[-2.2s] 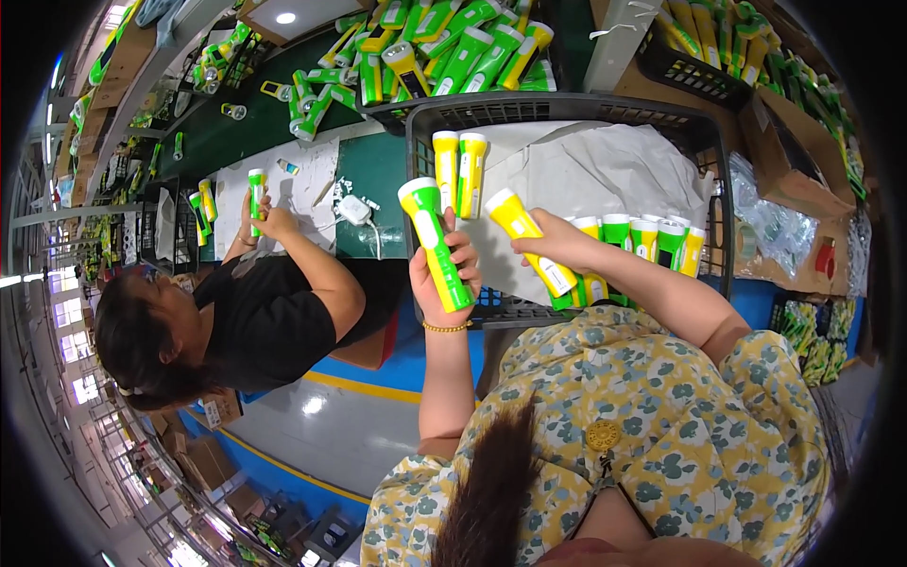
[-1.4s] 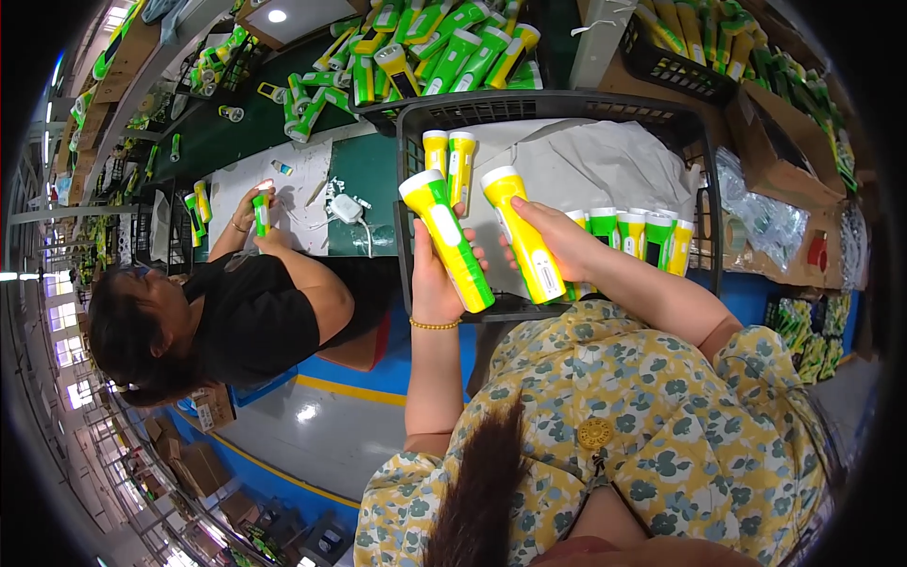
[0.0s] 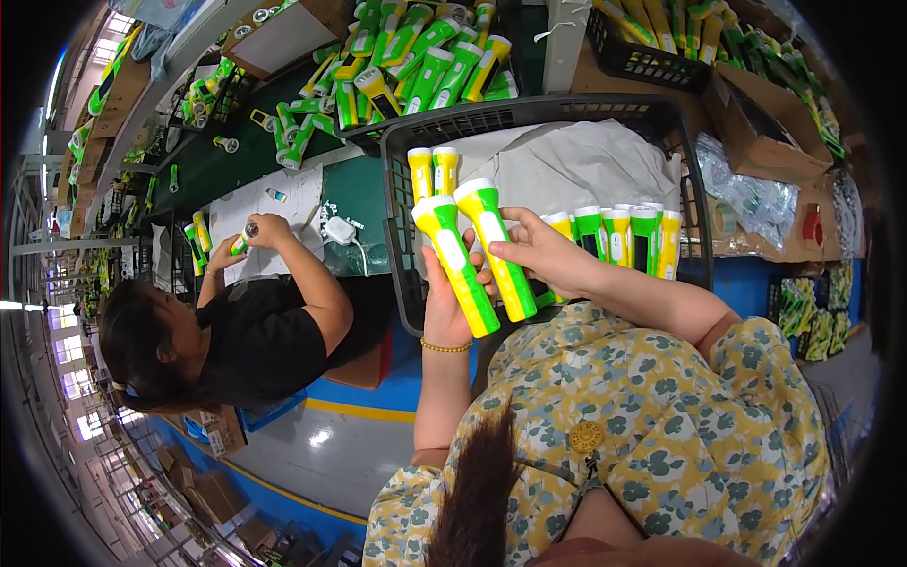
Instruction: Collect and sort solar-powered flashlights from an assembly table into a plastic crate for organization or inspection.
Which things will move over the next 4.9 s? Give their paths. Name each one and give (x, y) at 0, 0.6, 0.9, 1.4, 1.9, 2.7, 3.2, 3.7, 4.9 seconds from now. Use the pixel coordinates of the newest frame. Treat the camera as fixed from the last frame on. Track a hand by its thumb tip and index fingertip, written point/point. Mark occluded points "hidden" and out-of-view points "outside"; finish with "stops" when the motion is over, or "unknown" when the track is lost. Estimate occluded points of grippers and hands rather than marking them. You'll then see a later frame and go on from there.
green and yellow solar flashlight: (496, 249) (508, 254) (510, 258) (514, 259) (524, 264) (523, 243) (536, 234) (536, 228) (531, 260)
left hand: (420, 250)/(467, 233) (450, 247)/(484, 236) (454, 250)/(483, 238) (451, 257)/(475, 235) (426, 249)/(467, 234) (441, 263)/(459, 235) (473, 272)/(457, 237) (472, 267)/(464, 238) (432, 265)/(463, 242)
right hand: (494, 245)/(493, 220) (502, 226)/(487, 243) (503, 229)/(488, 244) (510, 231)/(493, 244) (527, 244)/(500, 249) (534, 215)/(509, 226) (554, 194)/(506, 210) (554, 190)/(512, 201) (529, 253)/(523, 206)

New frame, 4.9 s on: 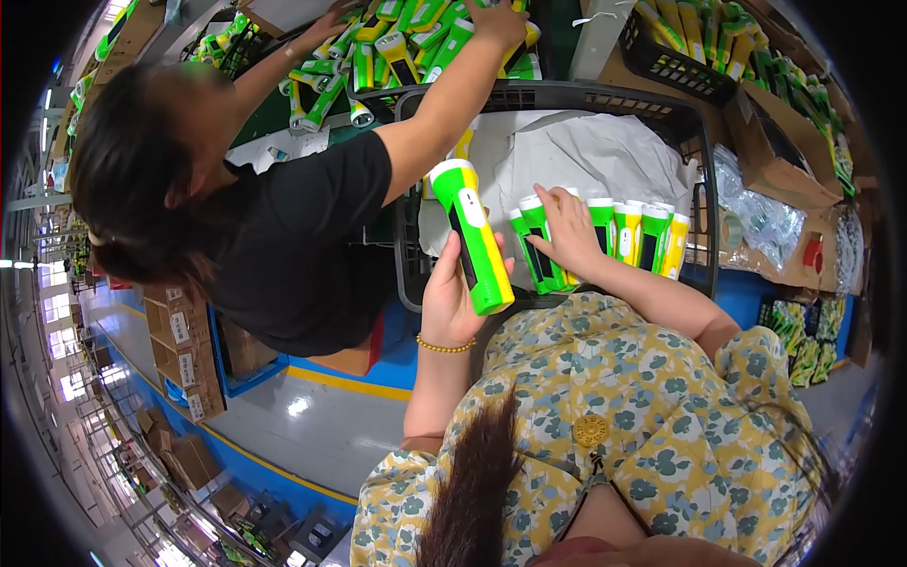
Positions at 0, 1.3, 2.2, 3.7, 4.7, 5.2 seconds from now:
green and yellow solar flashlight: (472, 237) (524, 210) (545, 228) (555, 212) (539, 221) (536, 205)
left hand: (446, 236)/(481, 216) (533, 261)/(486, 204) (546, 285)/(518, 244) (509, 265)/(483, 255) (509, 264)/(477, 260) (482, 256)/(466, 218)
right hand: (539, 237)/(540, 189) (544, 171)/(517, 159) (557, 222)/(518, 209) (555, 222)/(540, 197) (547, 217)/(522, 209) (535, 223)/(525, 209)

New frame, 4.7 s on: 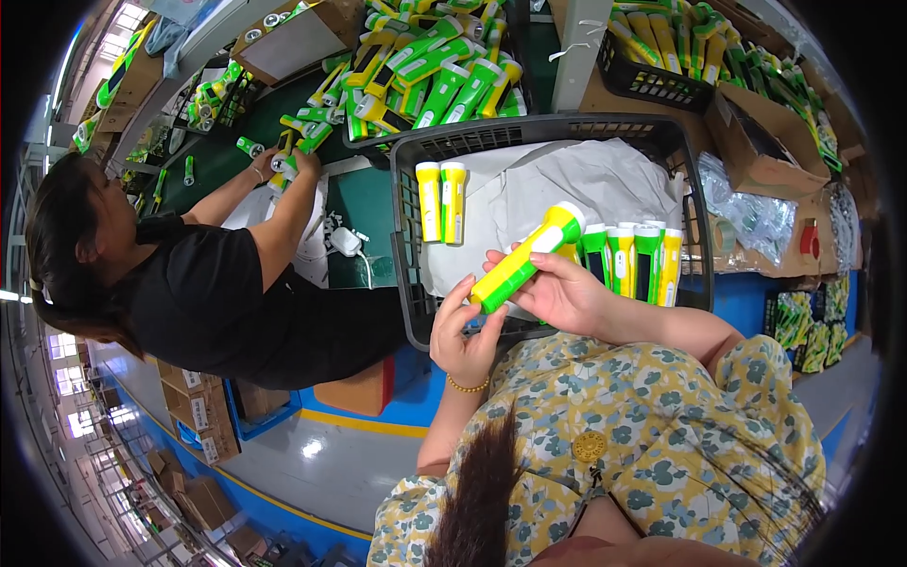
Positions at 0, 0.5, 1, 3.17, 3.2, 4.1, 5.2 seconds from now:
green and yellow solar flashlight: (527, 258) (523, 242) (523, 246) (380, 239) stops
green and yellow solar flashlight: (453, 201) (453, 201) (453, 201) (453, 201) (453, 201) (453, 201) (472, 204)
left hand: (502, 302)/(472, 302) (477, 296)/(459, 261) (470, 295)/(462, 265) (375, 270)/(364, 275) (379, 269)/(367, 274) (443, 223)/(428, 211) (487, 239)/(455, 221)

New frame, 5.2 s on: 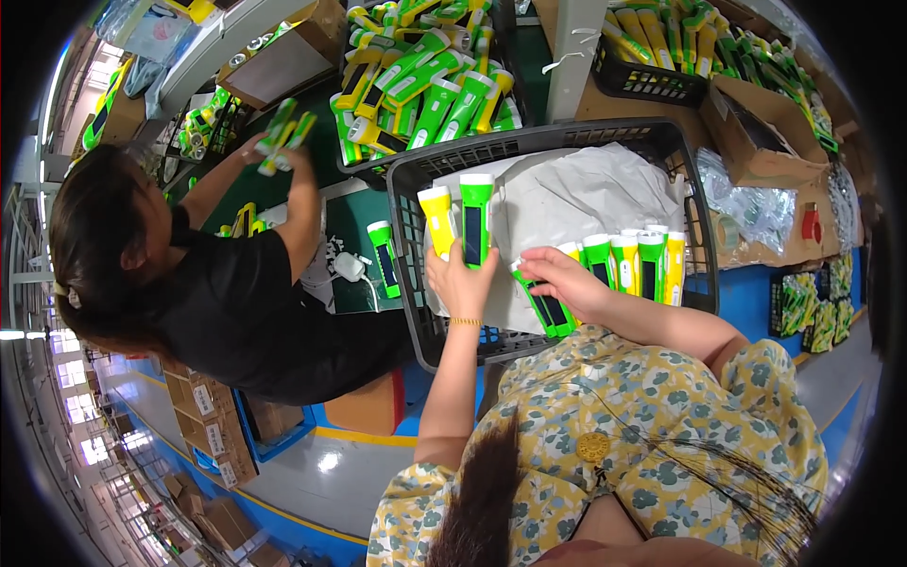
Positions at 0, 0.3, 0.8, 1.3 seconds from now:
green and yellow solar flashlight: (439, 224) (468, 247) (468, 278) (469, 292)
green and yellow solar flashlight: (475, 221) (520, 250) (548, 263) (540, 272)
left hand: (493, 256)/(460, 241) (521, 297)/(498, 271) (497, 315)/(461, 269) (475, 313)/(481, 278)
right hand: (531, 263)/(523, 257) (527, 235)/(511, 234) (556, 231)/(520, 242) (558, 233)/(517, 247)

